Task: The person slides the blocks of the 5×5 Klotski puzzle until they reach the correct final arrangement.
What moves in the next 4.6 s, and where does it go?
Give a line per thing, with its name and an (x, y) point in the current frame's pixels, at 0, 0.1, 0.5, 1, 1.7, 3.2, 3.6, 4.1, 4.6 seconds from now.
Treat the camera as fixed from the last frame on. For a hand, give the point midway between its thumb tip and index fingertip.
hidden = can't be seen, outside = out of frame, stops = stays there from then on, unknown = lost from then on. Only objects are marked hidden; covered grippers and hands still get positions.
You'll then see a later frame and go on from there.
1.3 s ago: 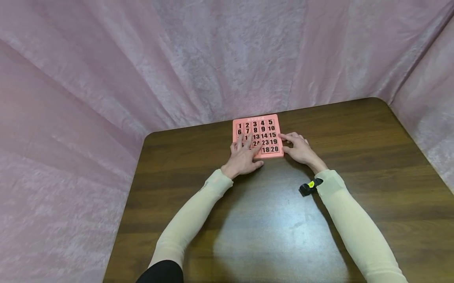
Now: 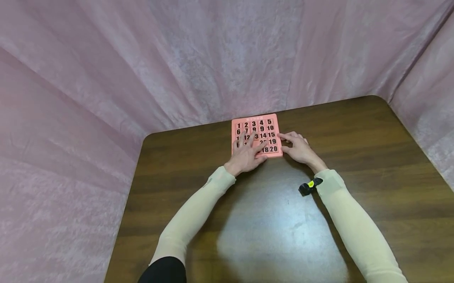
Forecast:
left hand: (265, 148) (263, 148) (258, 148) (265, 158) (258, 151) (263, 155) (257, 146) stops

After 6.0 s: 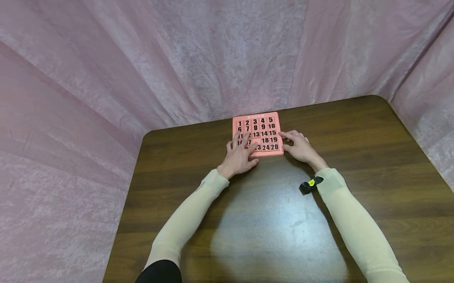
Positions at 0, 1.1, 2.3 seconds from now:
left hand: (256, 151) (237, 142) (236, 142)
right hand: (278, 139) (278, 138) (264, 142)

